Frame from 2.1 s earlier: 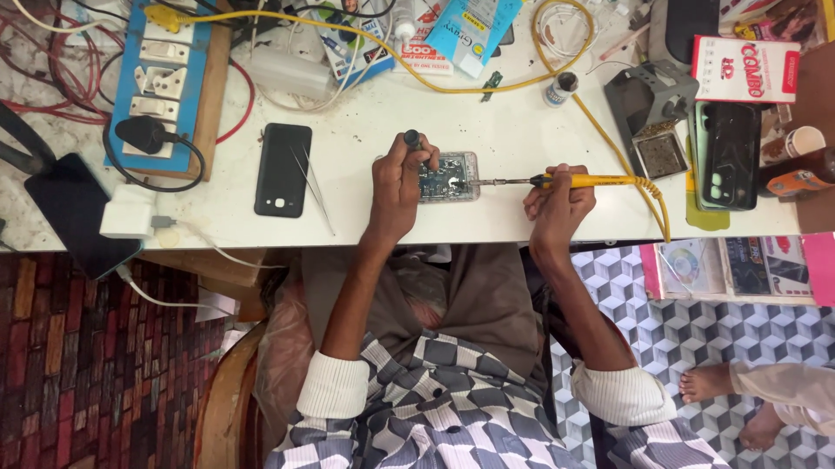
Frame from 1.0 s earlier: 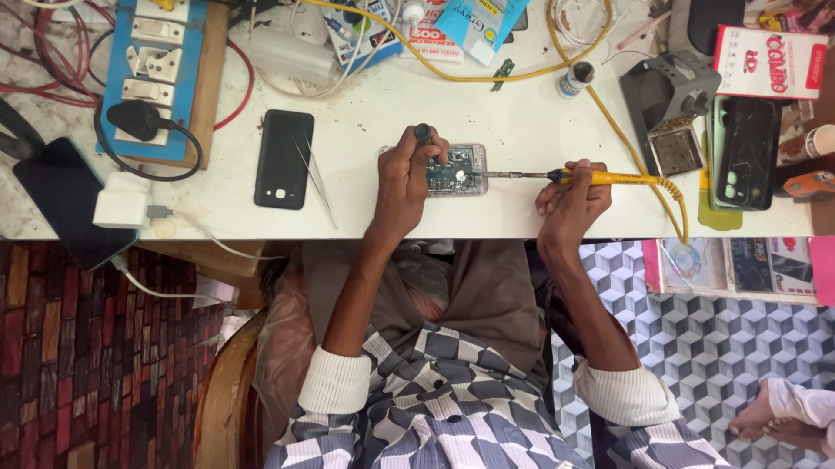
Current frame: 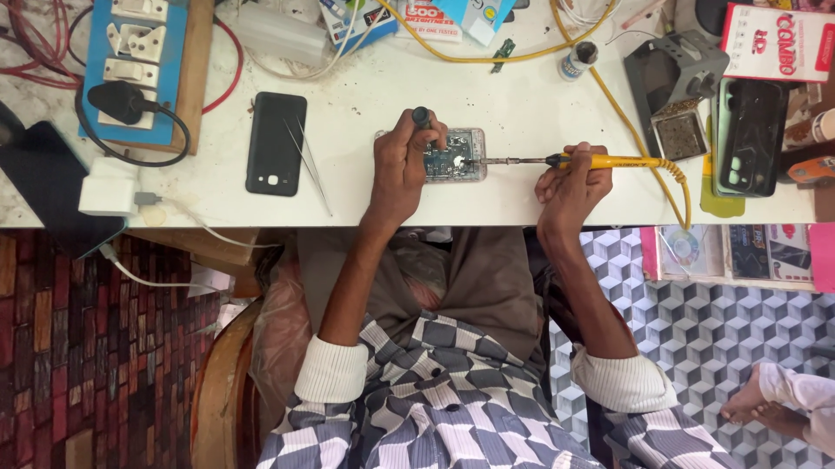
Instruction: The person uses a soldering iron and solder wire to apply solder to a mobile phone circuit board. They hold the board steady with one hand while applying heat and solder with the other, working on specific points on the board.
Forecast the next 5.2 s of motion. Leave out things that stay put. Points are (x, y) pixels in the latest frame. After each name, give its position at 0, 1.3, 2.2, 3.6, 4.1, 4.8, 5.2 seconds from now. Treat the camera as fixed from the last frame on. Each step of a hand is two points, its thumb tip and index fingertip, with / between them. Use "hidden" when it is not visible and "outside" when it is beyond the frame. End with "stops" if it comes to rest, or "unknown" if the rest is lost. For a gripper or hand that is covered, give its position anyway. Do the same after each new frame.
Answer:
yellow soldering iron: (578, 162) (567, 158) (561, 158) stops
right hand: (588, 143)/(570, 159) (569, 143)/(554, 154) stops

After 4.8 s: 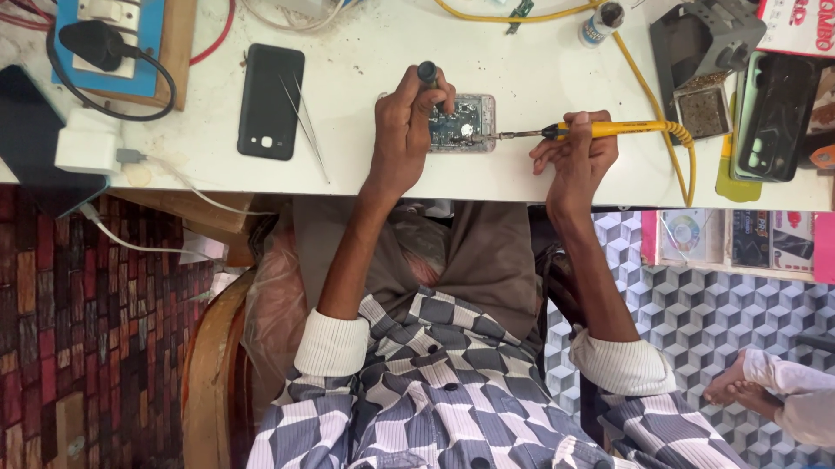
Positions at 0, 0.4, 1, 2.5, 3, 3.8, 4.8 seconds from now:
yellow soldering iron: (574, 130) (575, 129) (577, 128) (596, 127) (597, 127) (588, 126) (589, 127)
dark-handled small screwdriver: (428, 76) (427, 75) (428, 74) (409, 74) (413, 80) (413, 90) (403, 97)
left hand: (438, 82)/(444, 92) (438, 82)/(444, 91) (440, 83)/(444, 91) (420, 77)/(433, 85) (423, 85)/(431, 95) (424, 93)/(432, 103) (415, 94)/(426, 102)
right hand: (587, 115)/(570, 124) (587, 114)/(570, 122) (589, 113)/(571, 122) (620, 111)/(590, 117) (620, 116)/(594, 119) (602, 108)/(583, 118) (604, 108)/(584, 123)

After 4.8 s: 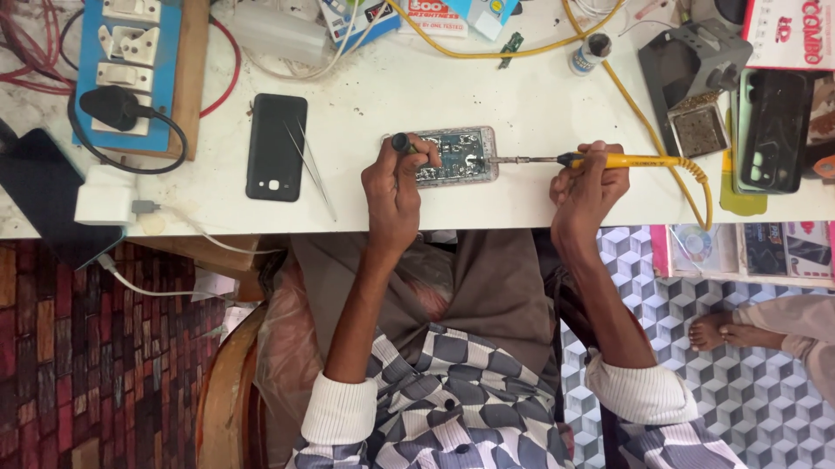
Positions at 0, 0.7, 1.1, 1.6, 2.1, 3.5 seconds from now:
yellow soldering iron: (590, 160) (593, 164) (595, 163) (591, 165) (593, 166) (616, 175)
dark-handled small screwdriver: (406, 146) (399, 144) (396, 141) (392, 148) (392, 141) (425, 127)
left hand: (417, 144)/(428, 149) (412, 142)/(422, 145) (405, 144)/(417, 146) (401, 147)/(416, 150) (406, 146)/(416, 147) (434, 136)/(436, 143)
right hand: (603, 142)/(585, 155) (606, 144)/(587, 158) (609, 146)/(588, 158) (606, 146)/(587, 162) (603, 150)/(585, 162) (634, 157)/(609, 168)

